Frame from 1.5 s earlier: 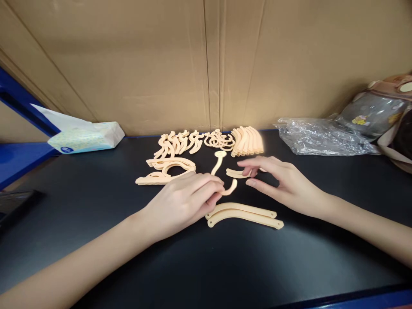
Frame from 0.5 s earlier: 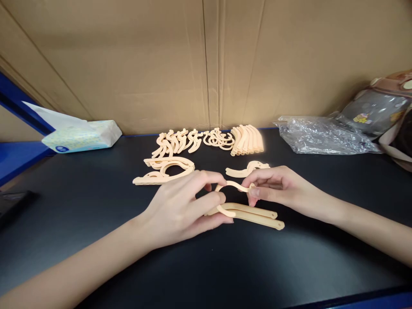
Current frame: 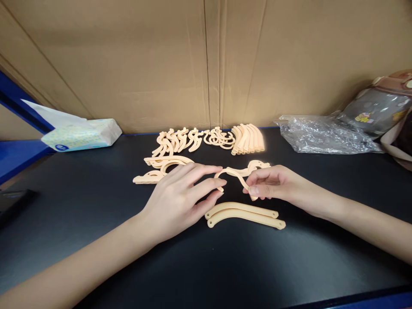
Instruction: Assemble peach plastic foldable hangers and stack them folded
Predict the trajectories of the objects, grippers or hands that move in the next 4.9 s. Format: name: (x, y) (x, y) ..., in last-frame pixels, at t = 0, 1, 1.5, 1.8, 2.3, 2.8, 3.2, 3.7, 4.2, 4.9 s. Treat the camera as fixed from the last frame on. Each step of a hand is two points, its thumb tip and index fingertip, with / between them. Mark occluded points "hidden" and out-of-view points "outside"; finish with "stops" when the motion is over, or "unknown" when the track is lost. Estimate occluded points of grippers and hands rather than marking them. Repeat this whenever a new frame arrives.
peach plastic hanger hook: (236, 173) (240, 177) (247, 170) (249, 169) (251, 169) (253, 166) (254, 162) (254, 163) (252, 167) (248, 169)
long peach hanger arm: (246, 215) (246, 215) (246, 215) (246, 215) (253, 208) (257, 219) (244, 213) (200, 200) (204, 192) (209, 198)
left hand: (217, 190)/(224, 185) (224, 192)/(223, 188) (229, 222)/(213, 223) (227, 224)/(218, 224) (233, 210)/(225, 207) (233, 211)/(226, 204) (228, 195)/(221, 190) (208, 159)/(213, 174) (218, 188)/(214, 191) (228, 209)/(220, 202)
right hand: (244, 192)/(246, 197) (243, 189)/(247, 200) (244, 181)/(248, 188) (245, 183)/(248, 187) (247, 185)/(252, 186) (249, 178)/(251, 179) (249, 175)/(251, 177) (249, 178)/(247, 175) (246, 184)/(249, 181) (244, 185)/(244, 181)

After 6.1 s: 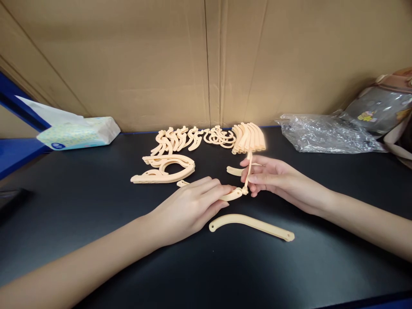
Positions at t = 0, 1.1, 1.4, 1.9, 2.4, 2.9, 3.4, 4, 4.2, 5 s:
peach plastic hanger hook: (250, 165) (252, 163) (252, 162) (251, 163) (251, 164) (249, 167) (250, 168) (251, 169) (233, 157) (220, 162)
long peach hanger arm: (212, 194) (212, 193) (212, 193) (209, 192) (210, 192) (207, 195) (208, 197) (205, 203) (198, 202) (191, 212)
long peach hanger arm: (252, 222) (252, 222) (252, 222) (252, 222) (252, 222) (252, 222) (252, 222) (252, 222) (252, 222) (248, 213)
left hand: (225, 203)/(235, 196) (227, 202)/(233, 193) (224, 200)/(235, 190) (220, 200)/(233, 190) (223, 202)/(237, 189) (224, 205)/(236, 191) (221, 205)/(237, 191) (215, 205)/(231, 192) (214, 200)/(223, 189) (219, 184)/(212, 196)
right hand: (247, 179)/(241, 168) (245, 177)/(243, 163) (246, 177)/(244, 162) (244, 176)/(243, 162) (245, 177)/(240, 161) (243, 179)/(238, 164) (243, 183)/(241, 165) (243, 186)/(238, 160) (244, 188)/(238, 156) (244, 207)/(244, 212)

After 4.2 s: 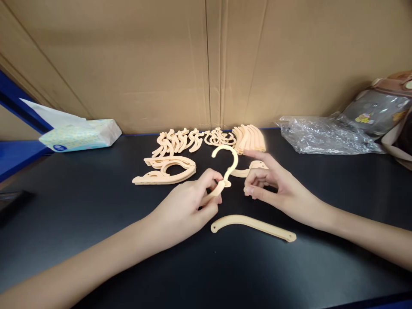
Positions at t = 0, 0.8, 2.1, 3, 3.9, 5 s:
peach plastic hanger hook: (235, 158) (222, 163) (222, 165) (227, 171) (231, 172) (232, 172)
long peach hanger arm: (201, 203) (194, 213) (192, 213) (191, 219) stops
long peach hanger arm: (254, 223) (249, 214) (249, 201) (248, 202) (247, 211) (248, 207)
left hand: (216, 201)/(225, 190) (221, 185)/(215, 196) (225, 179)/(228, 191) (228, 190)/(234, 197) (226, 193)/(233, 207) (225, 193)/(231, 212)
right hand: (246, 189)/(240, 158) (246, 207)/(246, 213) (244, 207)/(245, 204) (246, 200)/(240, 197) (243, 216)/(237, 204) (245, 213)/(235, 202)

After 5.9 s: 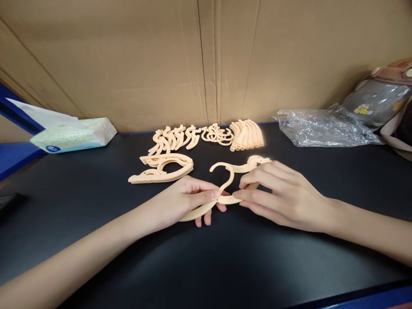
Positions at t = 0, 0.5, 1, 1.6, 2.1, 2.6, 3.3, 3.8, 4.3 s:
peach plastic hanger hook: (231, 172) (231, 172) (229, 176) (232, 180) (238, 189) (241, 188) (242, 191) (242, 192) (248, 194)
long peach hanger arm: (191, 215) (190, 215) (226, 214) (238, 213) (242, 210) (245, 209) (246, 206) (249, 206) (254, 208)
long peach hanger arm: (248, 191) (243, 176) (236, 175) (239, 175) (245, 181) (246, 181) (247, 185) (248, 187) (253, 188)
left hand: (227, 192)/(228, 212) (226, 193)/(226, 213) (243, 221)/(235, 225) (228, 216)/(234, 211) (228, 212)/(237, 207) (226, 212)/(242, 206) (223, 205)/(228, 189) (225, 204)/(228, 197) (230, 212)/(236, 207)
right hand: (246, 197)/(242, 199) (245, 196)/(234, 192) (247, 202)/(240, 194) (255, 186)/(249, 190) (262, 184)/(245, 182) (260, 184)/(252, 182) (269, 171)/(269, 167) (268, 174)/(271, 169) (270, 173)/(273, 172)

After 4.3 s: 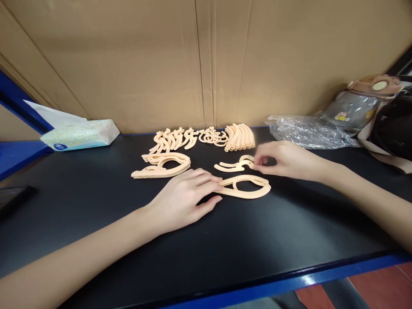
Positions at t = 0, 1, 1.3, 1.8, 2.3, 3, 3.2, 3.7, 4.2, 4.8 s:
peach plastic hanger hook: (235, 183) (238, 184) (238, 185) (239, 186) (244, 185) (244, 186) (243, 184) (239, 178) (233, 169) (235, 170)
long peach hanger arm: (239, 194) (243, 198) (243, 197) (244, 197) (248, 198) (244, 195) (246, 199) (243, 205) (243, 193) (242, 195)
long peach hanger arm: (239, 178) (242, 178) (242, 179) (243, 180) (244, 180) (237, 181) (237, 182) (238, 173) (235, 164) (237, 164)
small notched peach hanger extension: (236, 167) (225, 167) (225, 167) (224, 167) (222, 168) (213, 186) (209, 181) (207, 177) stops
left hand: (220, 197)/(225, 194) (219, 193)/(221, 192) (219, 193)/(221, 191) (221, 194)/(224, 193) (224, 201)/(233, 186) (219, 189)/(215, 190) (216, 183)/(212, 188) (216, 176)/(211, 187) (214, 174)/(209, 184) (213, 174)/(210, 184)
right hand: (255, 167)/(258, 167) (247, 169)/(249, 173) (247, 169)/(249, 172) (247, 168)/(250, 171) (245, 173)/(249, 175) (235, 197)/(238, 188) (237, 203)/(244, 199) (238, 209)/(246, 210) (238, 197)/(238, 198) (235, 201)/(230, 195)

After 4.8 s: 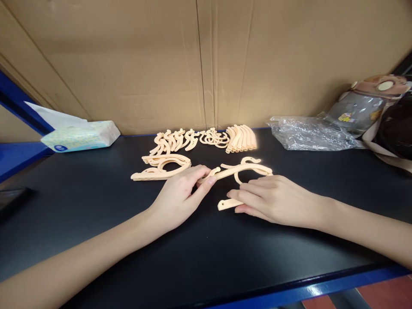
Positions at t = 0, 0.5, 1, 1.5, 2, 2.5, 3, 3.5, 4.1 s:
peach plastic hanger hook: (238, 173) (240, 169) (243, 163) (243, 164) (243, 164) (241, 166) (240, 170) stops
long peach hanger arm: (245, 199) (246, 196) (248, 190) (248, 190) (248, 191) (247, 194) (247, 196) stops
long peach hanger arm: (239, 167) (244, 161) (246, 155) (247, 155) (247, 156) (246, 158) (245, 162) stops
small notched peach hanger extension: (206, 178) (203, 174) (212, 194) (212, 194) (215, 196) (216, 200) hidden hidden hidden
left hand: (215, 177)/(211, 187) (213, 175)/(211, 184) (216, 195)/(210, 205) (215, 196)/(210, 205) (214, 200)/(210, 207) (227, 203)/(210, 204) (223, 202)/(206, 204) (222, 205)/(206, 206) (222, 204)/(207, 208)
right hand: (238, 206)/(232, 199) (239, 203)/(233, 195) (240, 197)/(230, 188) (240, 196)/(229, 187) (239, 196)/(227, 187) (238, 199)/(227, 189) (239, 204)/(229, 196) (239, 205)/(228, 201) (239, 204)/(227, 197)

